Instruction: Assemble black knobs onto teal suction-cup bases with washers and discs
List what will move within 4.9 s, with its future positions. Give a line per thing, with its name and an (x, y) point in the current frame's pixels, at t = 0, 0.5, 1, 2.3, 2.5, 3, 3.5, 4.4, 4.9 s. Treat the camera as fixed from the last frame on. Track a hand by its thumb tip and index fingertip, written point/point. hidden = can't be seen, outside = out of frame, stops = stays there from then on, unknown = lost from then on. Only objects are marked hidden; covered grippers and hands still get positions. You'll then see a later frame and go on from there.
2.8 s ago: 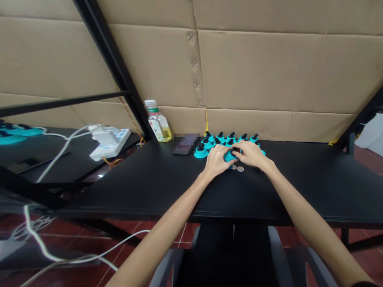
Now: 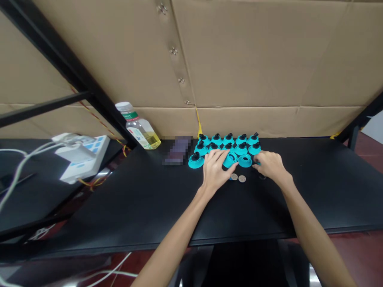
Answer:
teal suction-cup base: (230, 160) (228, 160) (231, 161) (231, 161) (232, 162) (232, 161) (227, 160) (224, 178) (225, 174)
black knob: (255, 163) (251, 176) (251, 176) (251, 176) (251, 176) (251, 176) (251, 176) hidden hidden
black knob: hidden hidden (255, 163) (256, 160) (259, 166) (259, 173) (261, 178) hidden hidden
left hand: (237, 162)/(233, 152) (236, 162)/(231, 151) (240, 164)/(233, 154) (240, 165)/(234, 154) (240, 165)/(235, 154) (241, 165)/(234, 152) (232, 156)/(229, 155) (229, 181)/(228, 181) (231, 175)/(230, 175)
right hand: (255, 165)/(256, 163) (252, 171)/(249, 172) (257, 167)/(253, 168) (260, 162)/(261, 162) (259, 164)/(261, 166) (258, 168)/(261, 169) (245, 170)/(248, 165) (232, 173)/(234, 176) (233, 170)/(238, 176)

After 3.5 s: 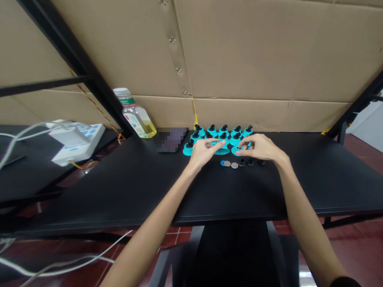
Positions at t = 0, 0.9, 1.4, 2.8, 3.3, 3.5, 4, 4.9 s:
teal suction-cup base: (219, 147) (216, 164) (217, 160) (222, 151) (222, 151) (222, 151) hidden hidden
teal suction-cup base: hidden (206, 148) (206, 148) (206, 149) (210, 153) (210, 153) (213, 148) (215, 148)
black knob: hidden (206, 143) (206, 143) (205, 144) (210, 147) (210, 147) (213, 144) (218, 142)
left hand: (224, 141)/(222, 142) (220, 166)/(219, 166) (222, 159)/(221, 161) (206, 147)/(210, 139) (214, 154)/(208, 142) (214, 154)/(209, 145) (219, 152)/(217, 141) (223, 149)/(219, 138)
right hand: (236, 153)/(239, 150) (224, 159)/(225, 163) (224, 155)/(229, 162) (224, 148)/(224, 144) (221, 146)/(222, 147) (221, 145)/(222, 147) (213, 143)/(224, 147) (219, 136)/(230, 151)

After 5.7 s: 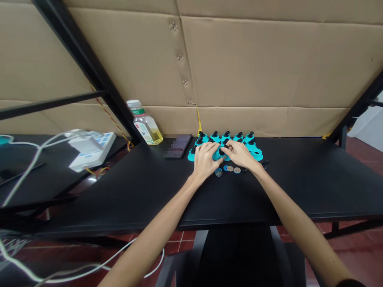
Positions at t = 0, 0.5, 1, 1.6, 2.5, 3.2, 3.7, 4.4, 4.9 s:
left hand: (222, 155)/(223, 146) (221, 155)/(220, 148) (225, 153)/(222, 146) (227, 156)/(222, 147) (224, 157)/(222, 148) (226, 156)/(222, 148) (229, 159)/(225, 151) (226, 156)/(222, 149) (227, 157)/(223, 148)
right hand: (222, 148)/(227, 153) (219, 151)/(216, 148) (222, 146)/(223, 144) (222, 147)/(225, 149) (223, 150)/(221, 148) (225, 148)/(224, 148) (224, 149)/(226, 149) stops

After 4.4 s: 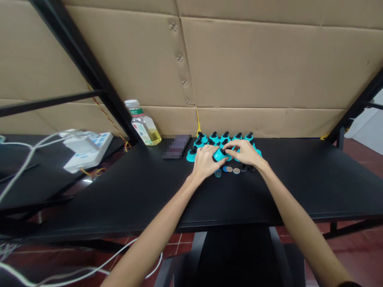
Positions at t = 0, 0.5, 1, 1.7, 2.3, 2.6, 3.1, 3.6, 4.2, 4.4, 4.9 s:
black knob: (224, 151) (224, 152) (224, 151) (226, 152) (224, 149) (224, 149) (224, 149) (224, 150) (240, 160) (238, 162) (237, 164)
right hand: (227, 151)/(223, 151) (226, 150)/(224, 152) (226, 147)/(225, 149) (231, 153)/(225, 153) (226, 150)/(222, 145) (228, 151)/(221, 147) (226, 148)/(223, 148) (228, 152)/(226, 148) (239, 159)/(240, 158) (238, 161)/(239, 160) (233, 152)/(237, 156)

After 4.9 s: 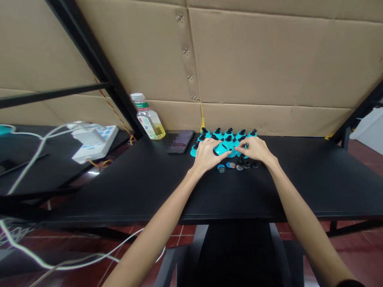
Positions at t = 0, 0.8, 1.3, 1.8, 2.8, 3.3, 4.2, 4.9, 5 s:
teal suction-cup base: (221, 149) (222, 148) (222, 154) (224, 161) (225, 153) (216, 145) (217, 153) (217, 153) hidden
teal suction-cup base: (193, 151) (193, 151) (193, 151) (193, 151) (193, 151) (196, 151) (201, 152) (210, 147) (216, 147)
black knob: (196, 146) (196, 146) (196, 146) (196, 146) (196, 146) (197, 145) (198, 144) (208, 141) (210, 146)
small metal disc: hidden hidden (222, 152) (225, 162) (224, 166) stops
left hand: (231, 152)/(225, 145) (231, 151)/(227, 139) (224, 140)/(225, 145) (230, 161)/(229, 160) (226, 142)/(224, 153) (222, 141)/(217, 142) (205, 142)/(204, 134) (213, 140)/(212, 135) (220, 142)/(218, 138)
right hand: (237, 149)/(240, 153) (233, 145)/(229, 142) (229, 148)/(230, 154) (233, 159)/(237, 163) (232, 148)/(235, 154) (230, 148)/(234, 151) (233, 146)/(238, 153) (229, 147)/(233, 150) (226, 149)/(229, 144)

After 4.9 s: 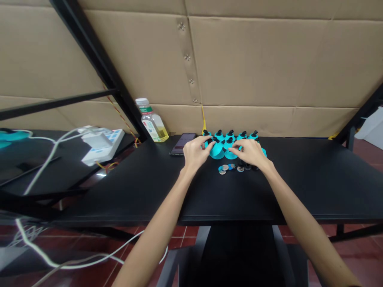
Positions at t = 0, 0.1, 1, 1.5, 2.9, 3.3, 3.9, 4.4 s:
teal suction-cup base: (210, 148) (216, 149) (225, 148) (231, 151) (228, 156) (228, 159) (225, 154) (226, 154)
black knob: (208, 143) (210, 147) hidden hidden hidden hidden (233, 148) (233, 149)
left hand: (213, 141)/(212, 137) (221, 144)/(218, 139) (232, 151)/(227, 139) (237, 159)/(234, 142) (238, 159)/(235, 153) (236, 160)/(231, 164) (234, 158)/(233, 146) (234, 158)/(230, 149)
right hand: (230, 149)/(233, 151) (226, 151)/(229, 146) (227, 145)/(233, 145) (233, 138)/(241, 145) (229, 143)/(244, 151) (228, 146)/(246, 152) (229, 149)/(236, 150) (232, 151)/(228, 149)

